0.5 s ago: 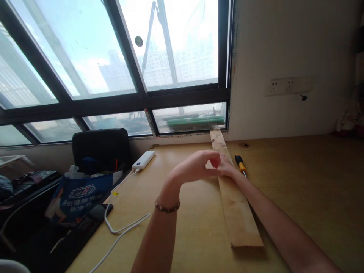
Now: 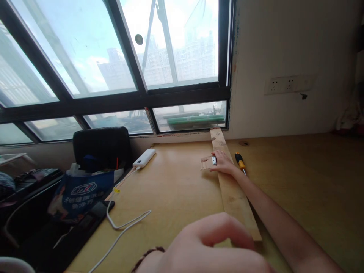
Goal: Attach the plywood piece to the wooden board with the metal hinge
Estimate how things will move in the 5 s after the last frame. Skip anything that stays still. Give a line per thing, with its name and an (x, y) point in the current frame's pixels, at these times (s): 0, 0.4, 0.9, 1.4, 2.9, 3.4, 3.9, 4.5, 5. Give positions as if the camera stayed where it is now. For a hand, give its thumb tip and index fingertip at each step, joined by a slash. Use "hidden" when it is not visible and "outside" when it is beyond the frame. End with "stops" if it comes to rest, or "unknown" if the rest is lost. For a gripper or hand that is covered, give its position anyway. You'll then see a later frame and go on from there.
right hand: (210, 170)/(211, 155) (210, 167)/(211, 156) (209, 170)/(211, 155) (210, 170)/(211, 155) (213, 166)/(214, 153) (214, 168)/(213, 154) (214, 163)/(214, 162) stops

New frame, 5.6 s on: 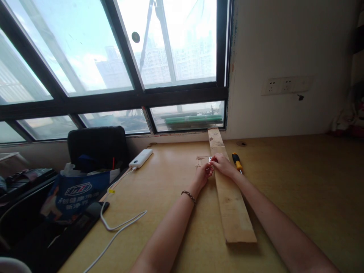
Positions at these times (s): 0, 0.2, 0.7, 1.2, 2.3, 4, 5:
left hand: (210, 164)/(212, 165) (211, 164)/(212, 165) (210, 165)/(211, 167) (210, 165)/(211, 165) (210, 163)/(212, 160) (210, 159)/(211, 159) (211, 158)/(208, 155)
right hand: (211, 162)/(212, 162) (211, 161)/(211, 161) (220, 150)/(219, 150) (212, 161)/(210, 158) (209, 168)/(210, 156) stops

